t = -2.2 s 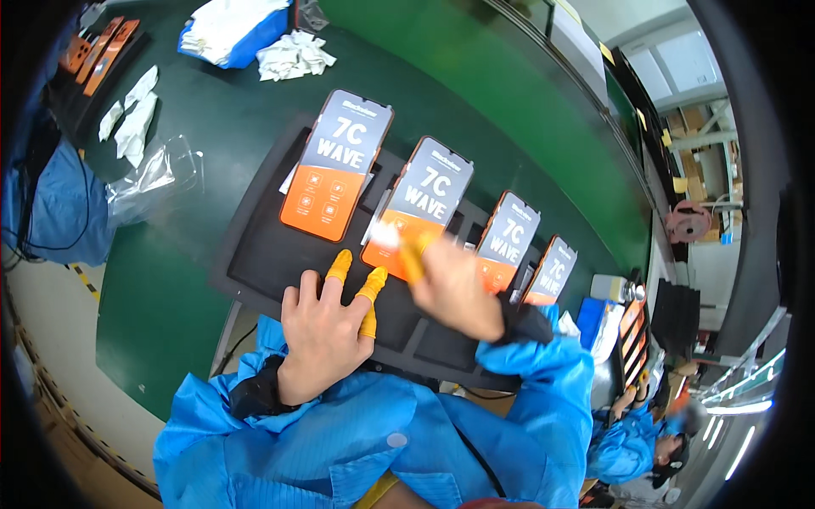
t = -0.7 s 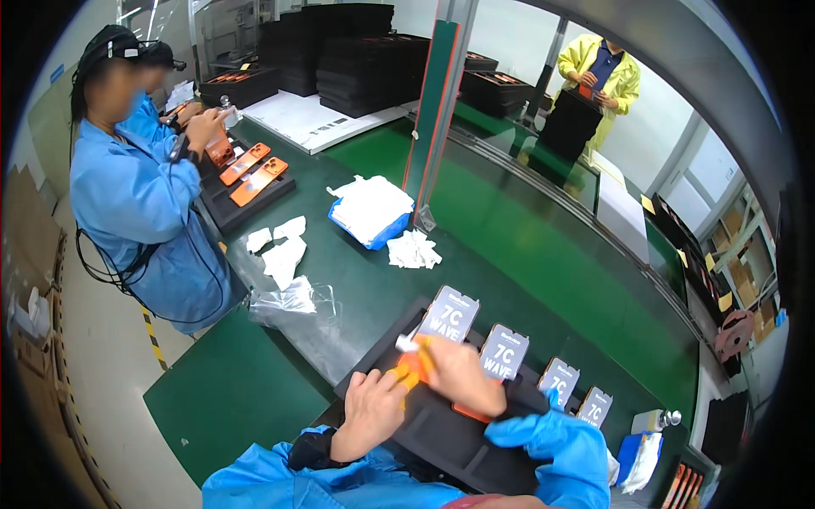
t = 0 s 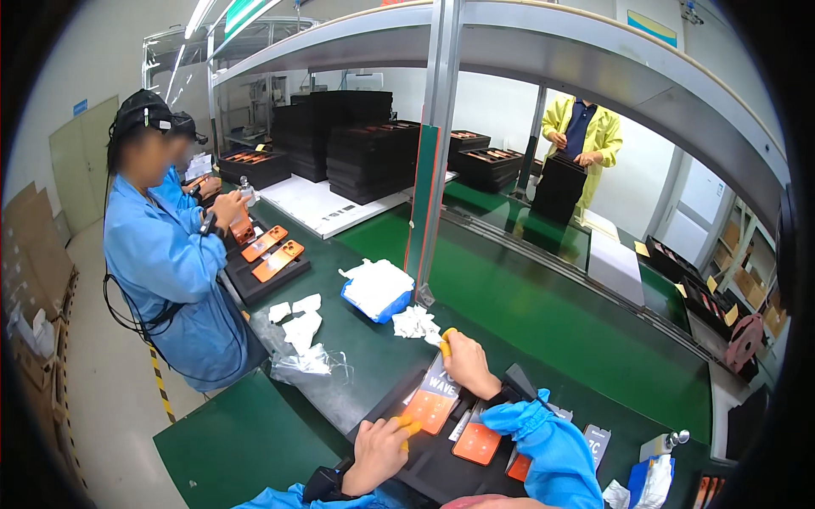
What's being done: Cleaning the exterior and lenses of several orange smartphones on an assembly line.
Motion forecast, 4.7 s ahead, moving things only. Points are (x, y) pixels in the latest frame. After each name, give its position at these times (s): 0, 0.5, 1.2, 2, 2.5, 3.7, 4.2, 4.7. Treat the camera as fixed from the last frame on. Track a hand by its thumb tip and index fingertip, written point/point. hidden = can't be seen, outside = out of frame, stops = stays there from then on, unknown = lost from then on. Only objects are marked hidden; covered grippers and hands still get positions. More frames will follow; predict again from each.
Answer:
white cleaning wipe: (434, 338) (445, 350) (414, 356) (410, 401) (399, 399) (557, 443) (547, 448) (552, 449)
left hand: (400, 441)/(414, 431) (403, 444)/(413, 435) (397, 444)/(407, 434) (396, 449)/(405, 439) (396, 446)/(407, 435) (444, 432)/(456, 418) (535, 452)/(539, 448) (524, 470)/(528, 460)
right hand: (440, 348)/(446, 344) (455, 369)/(454, 361) (428, 371)/(430, 365) (436, 411)/(437, 403) (417, 411)/(416, 402) (557, 448)/(559, 442) (567, 447)/(563, 440) (569, 450)/(572, 442)

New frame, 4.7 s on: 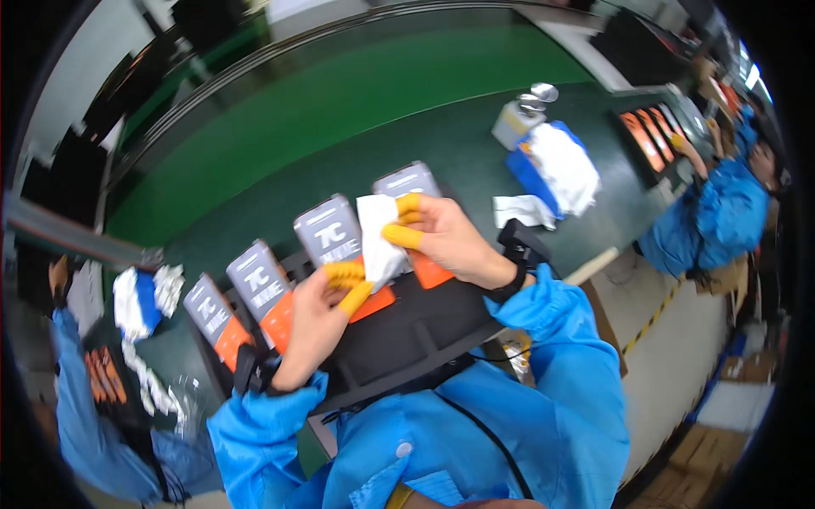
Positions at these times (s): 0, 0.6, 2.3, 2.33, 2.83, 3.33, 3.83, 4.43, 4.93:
orange smartphone: (219, 321) (219, 321) (219, 321) (219, 321) (227, 309) (230, 304) (234, 295) (221, 322) (221, 322)
orange smartphone: (418, 219) (418, 219) (402, 224) (397, 227) (384, 236) stops
white cleaning wipe: (379, 239) (564, 163) stops
left hand: (371, 294)/(366, 278) (421, 364)/(411, 343) (326, 300)/(307, 272) (317, 307)/(300, 284) (269, 325)/(235, 316) (266, 326)/(240, 316) (240, 352)/(226, 327) outside/(178, 412) outside/(168, 466)
right hand: (392, 232)/(386, 217) (496, 203)/(503, 173) (420, 239)/(415, 223) (419, 249)/(409, 232) (284, 333)/(283, 318) (288, 321)/(291, 299) (314, 297)/(305, 283) stops

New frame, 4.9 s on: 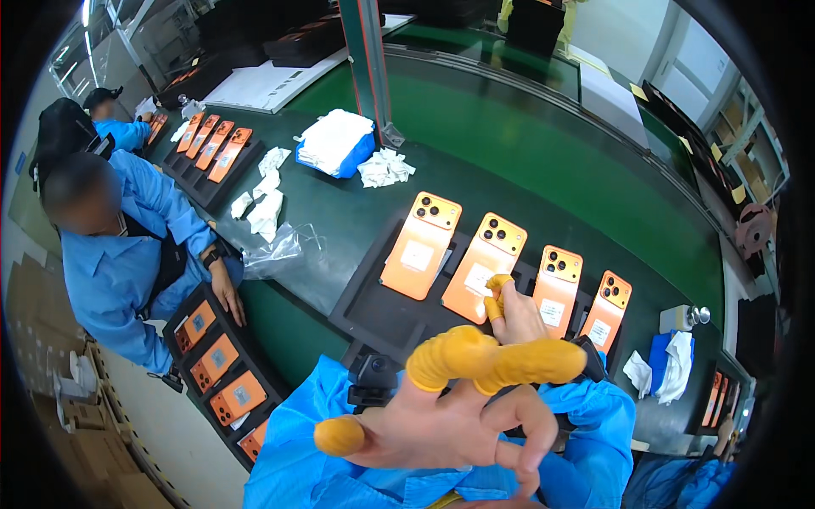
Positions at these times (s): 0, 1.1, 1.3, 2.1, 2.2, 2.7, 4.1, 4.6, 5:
clear protective films: hidden hidden hidden hidden hidden hidden (461, 243) (476, 241) (566, 278)
left hand: (298, 430)/(483, 322) (398, 380)/(579, 343) (517, 445)/(598, 377) outside/(192, 497) outside/(190, 497) (391, 311)/(391, 291) (457, 346)/(456, 339) (442, 342)/(449, 328) (445, 332)/(451, 312)
right hand: (492, 302)/(497, 289) (498, 302)/(504, 287) (494, 302)/(498, 288) (381, 290)/(390, 274) (387, 286)/(390, 273) (403, 274)/(404, 265) (465, 289)/(462, 290) (509, 249)/(500, 248) (543, 338)/(556, 334)

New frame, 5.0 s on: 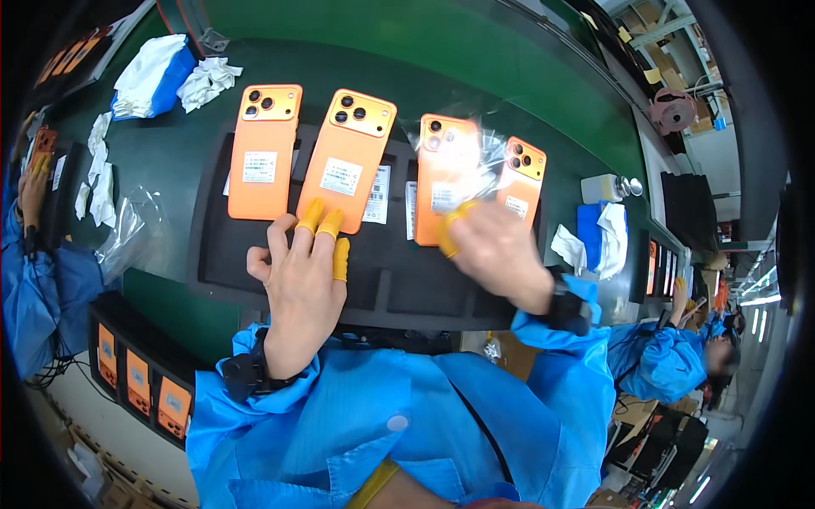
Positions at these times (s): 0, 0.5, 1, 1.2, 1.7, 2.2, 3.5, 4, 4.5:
orange smartphone: (520, 186) (520, 186) (520, 186) (520, 186) (520, 186) (520, 186) (546, 207) (532, 207) (528, 210)
clear protective films: (465, 155) (444, 179) (574, 144) (559, 204) (519, 184) (529, 201) (703, 312) (495, 353) hidden
left hand: (328, 254)/(326, 228) (406, 282)/(411, 263) (425, 280)/(428, 260) (414, 288)/(422, 260) (447, 282)/(454, 274) (462, 285)/(467, 259) (487, 257)/(487, 255) (489, 259)/(484, 246) outside/(536, 468)
right hand: (451, 233)/(467, 226) (436, 236)/(439, 225) (612, 168)/(613, 164) (512, 246)/(523, 246) (493, 249)/(494, 236) (566, 196)/(561, 189) (688, 353)/(697, 354) (474, 359)/(481, 354) (572, 276)/(584, 269)

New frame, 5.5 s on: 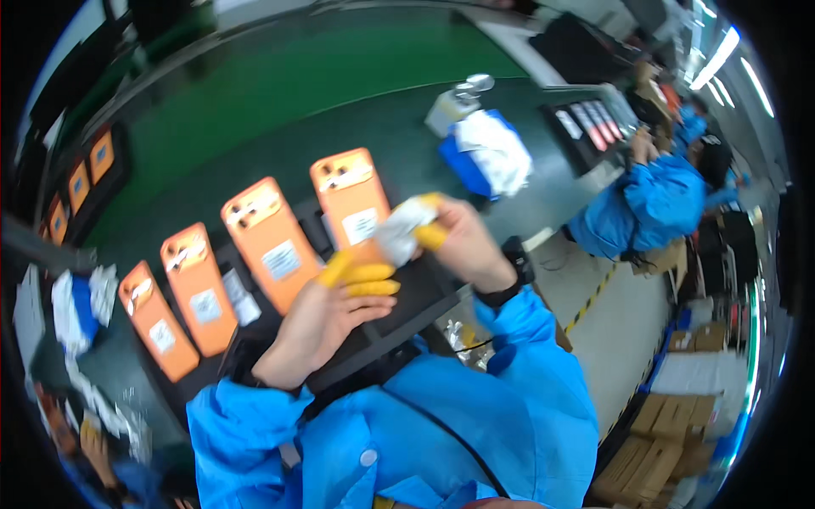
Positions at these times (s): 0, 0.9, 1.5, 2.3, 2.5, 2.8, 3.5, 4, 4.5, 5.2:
white cleaning wipe: (404, 229) (354, 269) (447, 84) (444, 75) (339, 145) (314, 236) (306, 224) (309, 222) (318, 183) (339, 232)
left hand: (340, 257)/(375, 269) (315, 250)/(340, 242) (377, 359)/(380, 343) (352, 304)/(346, 280) (360, 314)/(355, 308) (360, 320)/(356, 325) (358, 318)/(356, 324) (358, 317)/(355, 319) stops
right hand: (404, 229)/(389, 216) (365, 248)/(349, 246) (461, 88)/(458, 76) (453, 85)/(453, 74) (364, 151)/(364, 136) (349, 226)/(334, 216) (346, 217)/(329, 204) (342, 216)/(329, 205) (348, 190)/(341, 179) (370, 233)/(360, 222)

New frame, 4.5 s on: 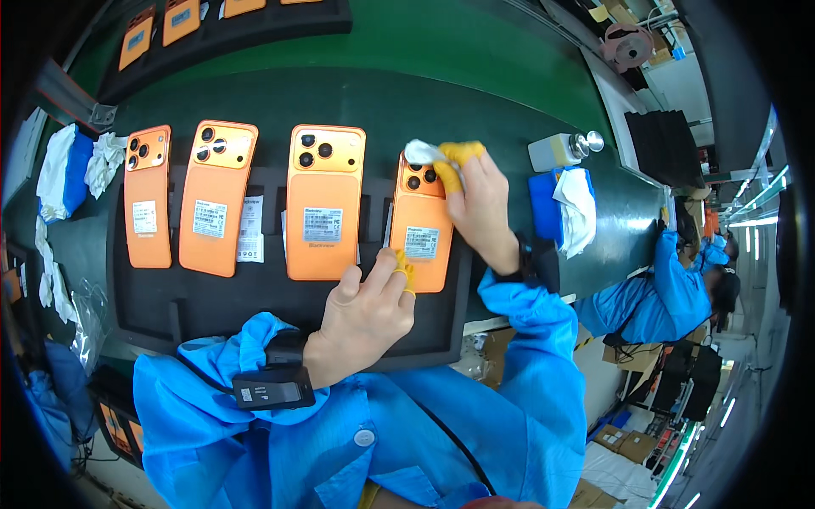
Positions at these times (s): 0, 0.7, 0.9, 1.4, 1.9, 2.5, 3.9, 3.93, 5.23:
white cleaning wipe: (422, 153) (416, 211) (410, 192) (396, 141) (365, 129) (319, 115) (317, 126) (319, 120) (325, 232)
left hand: (388, 301)/(385, 300) (387, 298)/(383, 302) (385, 299)/(379, 308) (387, 298)/(381, 302) (371, 281)/(371, 277) (316, 298)/(308, 289) (327, 302)/(318, 296) (326, 301)/(317, 296) (326, 297)/(317, 289)
right hand: (441, 174)/(443, 161) (439, 226)/(438, 212) (428, 274)/(420, 262) (437, 147)/(425, 128) (418, 278)/(420, 275) (353, 140)/(349, 125) (343, 146)/(334, 127) (345, 142)/(336, 123) (358, 228)/(351, 223)

